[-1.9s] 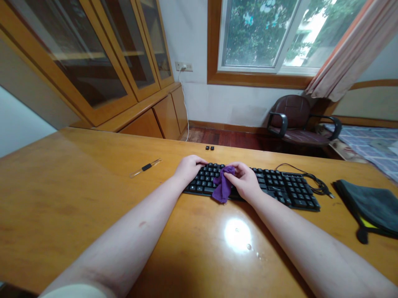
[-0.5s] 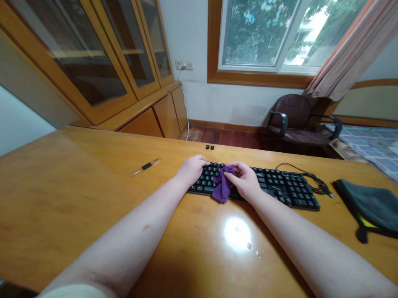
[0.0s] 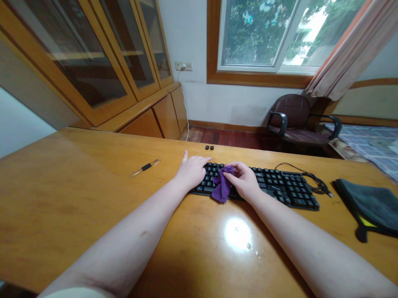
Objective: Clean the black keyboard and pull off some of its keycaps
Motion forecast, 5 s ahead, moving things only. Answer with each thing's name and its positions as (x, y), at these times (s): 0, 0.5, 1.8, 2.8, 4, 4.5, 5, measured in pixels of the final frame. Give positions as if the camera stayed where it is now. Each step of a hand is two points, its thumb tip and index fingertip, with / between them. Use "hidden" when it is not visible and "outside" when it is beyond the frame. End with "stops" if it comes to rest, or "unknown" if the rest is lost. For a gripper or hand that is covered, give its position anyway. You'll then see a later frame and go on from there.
black keycap: (211, 147) (211, 147) hidden (223, 170) hidden hidden hidden
left hand: (203, 168)/(211, 159) (203, 157)/(205, 152) (221, 172)/(222, 167) (221, 173)/(222, 166) (220, 174)/(220, 166) (220, 171)/(218, 164) (219, 171)/(223, 166)
right hand: (224, 174)/(225, 168) (224, 174)/(225, 169) (231, 167)/(226, 165) (225, 176)/(225, 170) (224, 173)/(222, 171) (229, 167)/(224, 166) (226, 170)/(222, 170)

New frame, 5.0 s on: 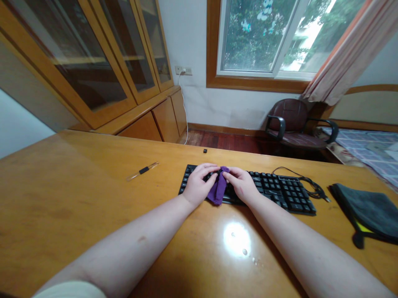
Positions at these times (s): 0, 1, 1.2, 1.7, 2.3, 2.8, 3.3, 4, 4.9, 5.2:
black keycap: hidden (220, 173) (219, 173) (221, 172) (219, 174) hidden hidden hidden (219, 172) (207, 160)
left hand: (216, 175)/(220, 170) (217, 175)/(219, 169) (217, 176)/(220, 169) (219, 176)/(218, 170) (219, 177)/(217, 171) (218, 177)/(218, 168) (217, 180)/(219, 175) (217, 180)/(215, 180) (218, 177)/(221, 169) (209, 164)/(208, 157)
right hand: (223, 174)/(220, 174) (223, 175)/(221, 171) (222, 179)/(222, 173) (223, 177)/(222, 175) (222, 178)/(219, 177) (223, 175)/(225, 172) (222, 177)/(225, 175) (223, 176)/(230, 172) (221, 179)/(226, 172) (221, 178)/(225, 172)

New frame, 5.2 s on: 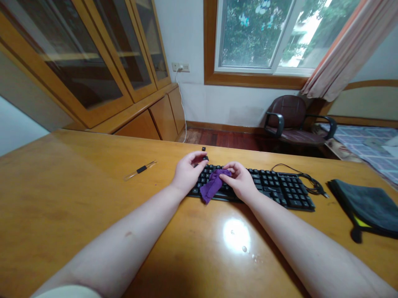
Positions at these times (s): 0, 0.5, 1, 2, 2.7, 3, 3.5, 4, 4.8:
purple cloth: (213, 186) (212, 187) (212, 187) (212, 187) (219, 181) (220, 173) (216, 180) (216, 182) (214, 191)
black keycap: (203, 149) (203, 149) (203, 149) (203, 149) (210, 153) (205, 176) (209, 175) (213, 178) hidden
left hand: (208, 162)/(207, 155) (198, 163)/(198, 161) (199, 165)/(200, 162) (192, 148)/(193, 145) (211, 157)/(213, 151) (209, 179)/(209, 173) (209, 179)/(209, 173) (212, 182)/(213, 175) (210, 181)/(212, 178)
right hand: (220, 176)/(225, 169) (220, 176)/(223, 169) (220, 176)/(223, 170) (220, 177)/(221, 172) (228, 168)/(225, 165) (226, 170)/(226, 164) (223, 172)/(217, 172) (219, 178)/(214, 173) (218, 181)/(217, 181)

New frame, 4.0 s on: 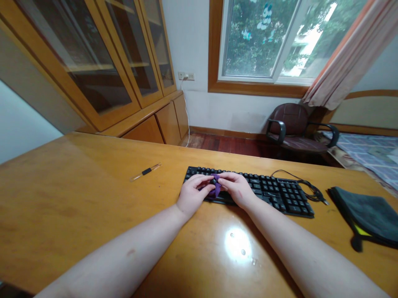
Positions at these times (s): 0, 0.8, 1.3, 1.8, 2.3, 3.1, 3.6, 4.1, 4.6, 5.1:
purple cloth: (216, 185) (214, 193) (212, 195) (211, 195) (211, 195) (212, 193) (213, 193) (214, 194) stops
right hand: (219, 181)/(215, 177) (219, 184)/(218, 184) (218, 184)/(214, 185) (217, 184)/(218, 180) (216, 185)/(215, 183) (216, 185)/(214, 181) (217, 184)/(219, 179) (218, 185)/(216, 184) stops

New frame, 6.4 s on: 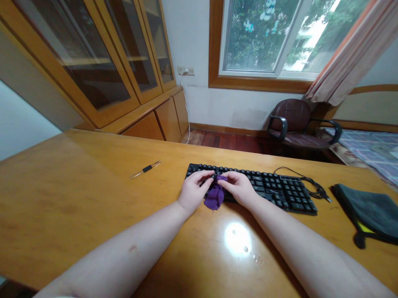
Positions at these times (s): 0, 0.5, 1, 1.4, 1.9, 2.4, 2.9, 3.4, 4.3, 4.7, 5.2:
black keycap: (215, 175) (192, 158) (192, 162) (192, 162) hidden hidden hidden hidden hidden hidden hidden
left hand: (212, 180)/(214, 173) (192, 160)/(191, 155) (190, 164)/(192, 161) (190, 164)/(193, 161) (190, 165)/(195, 163) (191, 162)/(191, 162) (192, 163)/(192, 162) (191, 162)/(192, 165) (188, 168)/(193, 165) (186, 169)/(192, 167) (202, 173)/(207, 167)

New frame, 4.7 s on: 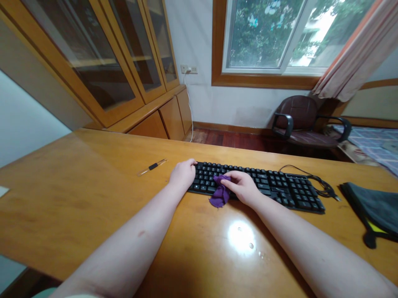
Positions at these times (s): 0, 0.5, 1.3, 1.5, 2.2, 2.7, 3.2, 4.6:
purple cloth: (220, 192) (219, 188) (222, 184) (223, 192) (252, 203) (256, 199) (271, 212) (271, 212)
gray and yellow towel: (373, 211) (373, 211) (373, 211) (373, 211) (373, 211) (373, 211) (379, 207) (269, 173)
left hand: (191, 166)/(197, 165) (206, 171)/(212, 165) (221, 199)/(224, 176) (220, 199)/(224, 176) (218, 187)/(220, 171) (206, 185)/(197, 169) (204, 186)/(195, 172) (206, 188)/(194, 167)
right hand: (221, 181)/(220, 182) (226, 177)/(224, 175) (226, 190)/(223, 190) (231, 191)/(225, 192) (257, 212)/(254, 212) (266, 207)/(262, 207) (353, 206)/(370, 204) (264, 186)/(260, 173)

